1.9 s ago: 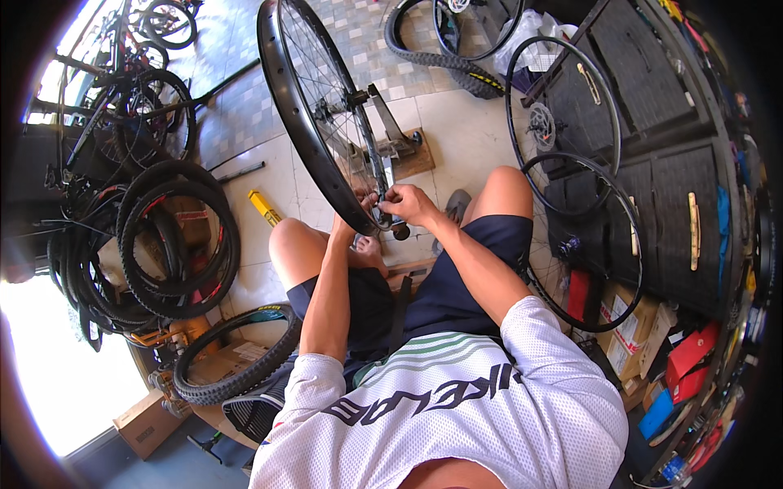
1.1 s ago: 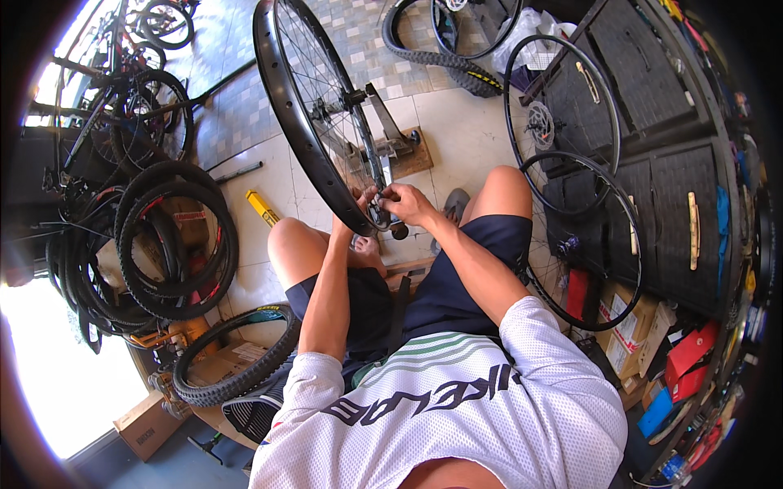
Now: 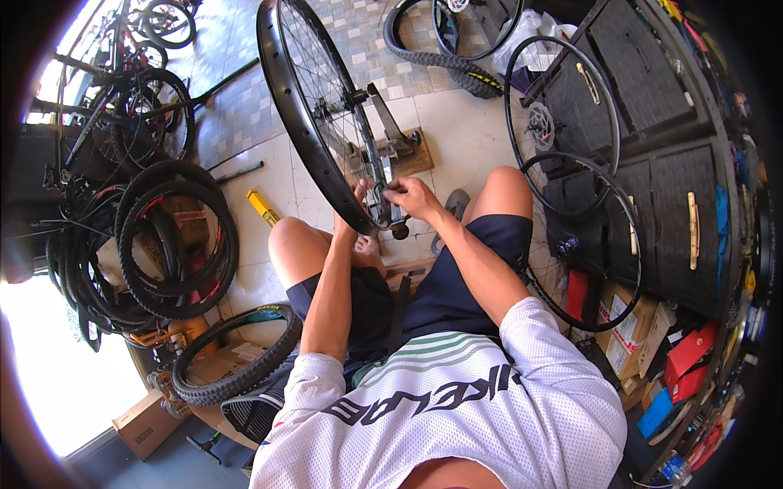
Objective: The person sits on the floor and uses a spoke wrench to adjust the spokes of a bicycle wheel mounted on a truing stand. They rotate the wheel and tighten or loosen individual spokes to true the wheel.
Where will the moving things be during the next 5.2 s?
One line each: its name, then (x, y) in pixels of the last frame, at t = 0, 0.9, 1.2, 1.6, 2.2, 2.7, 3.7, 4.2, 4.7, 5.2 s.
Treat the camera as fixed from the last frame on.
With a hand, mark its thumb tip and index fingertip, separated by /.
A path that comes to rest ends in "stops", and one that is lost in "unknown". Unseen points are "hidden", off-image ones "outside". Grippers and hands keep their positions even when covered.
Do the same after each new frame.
small green spoke wrench: (388, 187) (377, 199) (380, 198) (387, 194) (380, 198) (387, 199) (386, 195) (380, 199) stops
left hand: (364, 181)/(366, 194) (375, 194)/(372, 199) (383, 191)/(376, 202) (377, 188)/(366, 202) (374, 190)/(367, 208) (384, 194)/(376, 200) (375, 191)/(371, 192) stops

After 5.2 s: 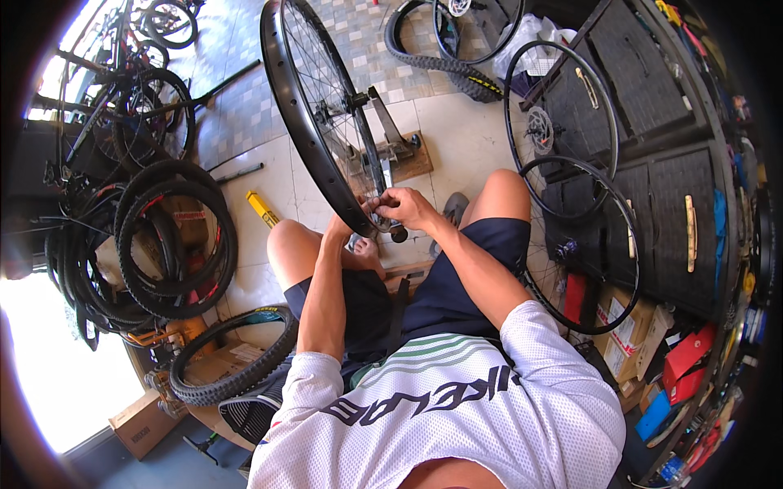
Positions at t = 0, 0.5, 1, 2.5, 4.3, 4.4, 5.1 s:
small green spoke wrench: (379, 202) (387, 199) (416, 159) (445, 165) stops
left hand: (375, 197)/(372, 208) (374, 196)/(363, 206) (372, 181)/(375, 182) (371, 171)/(377, 175) (342, 169)/(350, 181) (342, 167)/(350, 180) (318, 179)/(334, 186)
right hand: (378, 210)/(381, 206) (378, 206)/(378, 202) (421, 166)/(426, 160) (450, 171)/(456, 165) stops

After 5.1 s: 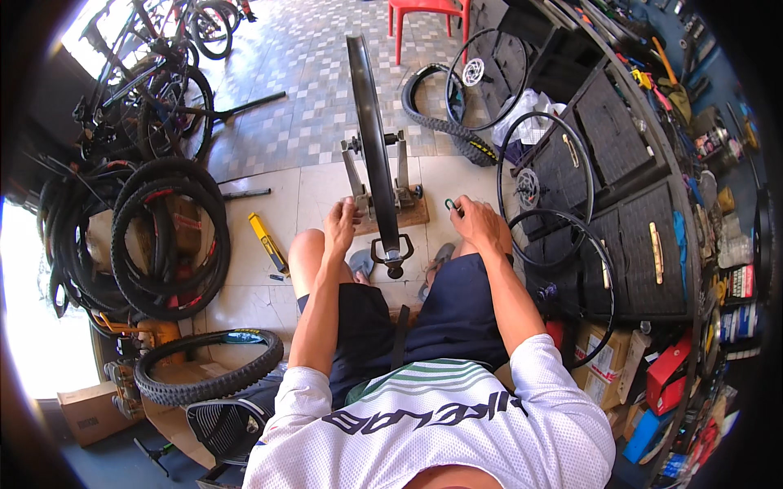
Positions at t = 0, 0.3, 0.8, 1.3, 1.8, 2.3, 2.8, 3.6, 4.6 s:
left hand: (346, 198)/(355, 209) (360, 202)/(363, 217) (363, 205)/(364, 220) (364, 206)/(365, 222) (363, 206)/(365, 221) (359, 228)/(361, 228) (382, 272)/(384, 282) (385, 266)/(395, 269) (388, 268)/(396, 268)

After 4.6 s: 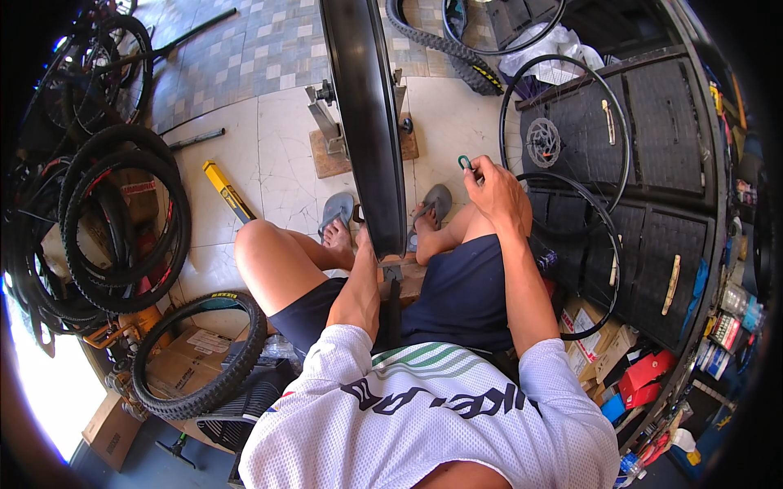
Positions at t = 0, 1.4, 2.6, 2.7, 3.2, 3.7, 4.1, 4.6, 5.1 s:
black spoked bicycle wheel with wide rim: (367, 101) (367, 101) (362, 109) (367, 106) (355, 102) (351, 101) (371, 102) stops
small green spoke wrench: (466, 164) (441, 153) (410, 175) (410, 174) (389, 182) (386, 182) hidden hidden hidden
left hand: (370, 218)/(380, 215) (329, 158)/(330, 146) (352, 176)/(352, 166) (362, 173)/(359, 160) (367, 173)/(370, 171) (368, 184)/(366, 174) (370, 182)/(371, 180) (375, 185)/(371, 182) (381, 184)/(377, 186)
right hand: (470, 171)/(477, 168) (443, 161)/(448, 159) (410, 181)/(415, 178) (411, 181)/(416, 177) (388, 189)/(394, 185) (381, 191)/(387, 187) (382, 196)/(387, 189) (384, 194)/(384, 187) (383, 189)/(385, 182)

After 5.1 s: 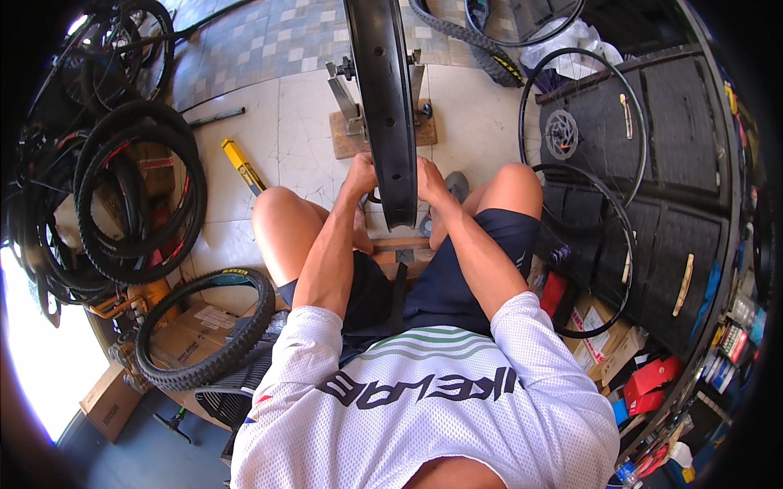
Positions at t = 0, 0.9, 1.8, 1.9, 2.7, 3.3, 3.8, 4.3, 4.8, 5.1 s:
black spoked bicycle wheel with wide rim: (382, 81) (372, 77) (377, 80) (375, 81) (375, 78) (348, 78) (354, 83) (365, 87) (368, 91) (375, 93)
small green spoke wrench: hidden (413, 160) (415, 166) (414, 166) (413, 164) (396, 165) (396, 161) hidden hidden hidden
left hand: (394, 164)/(391, 165) (375, 151)/(376, 149) (371, 135)/(357, 121) (365, 120)/(351, 105) (368, 147)/(365, 141) (373, 161)/(372, 158) (385, 153)/(387, 154) (390, 162)/(385, 153) (386, 162)/(382, 157) (383, 159)/(382, 157)

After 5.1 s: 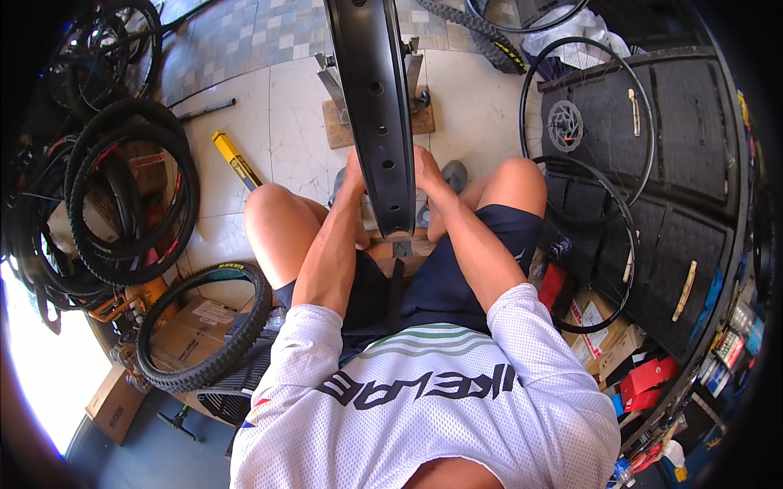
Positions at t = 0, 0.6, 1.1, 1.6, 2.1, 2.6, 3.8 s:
black spoked bicycle wheel with wide rim: (373, 82) (379, 81) (364, 81) (383, 81) (382, 82) (391, 82) (380, 81)
left hand: (382, 152)/(380, 149) (388, 156)/(385, 147) (388, 156)/(384, 150) (373, 132)/(372, 127) (379, 138)/(379, 136) (376, 138)/(381, 143) (382, 154)/(381, 153)

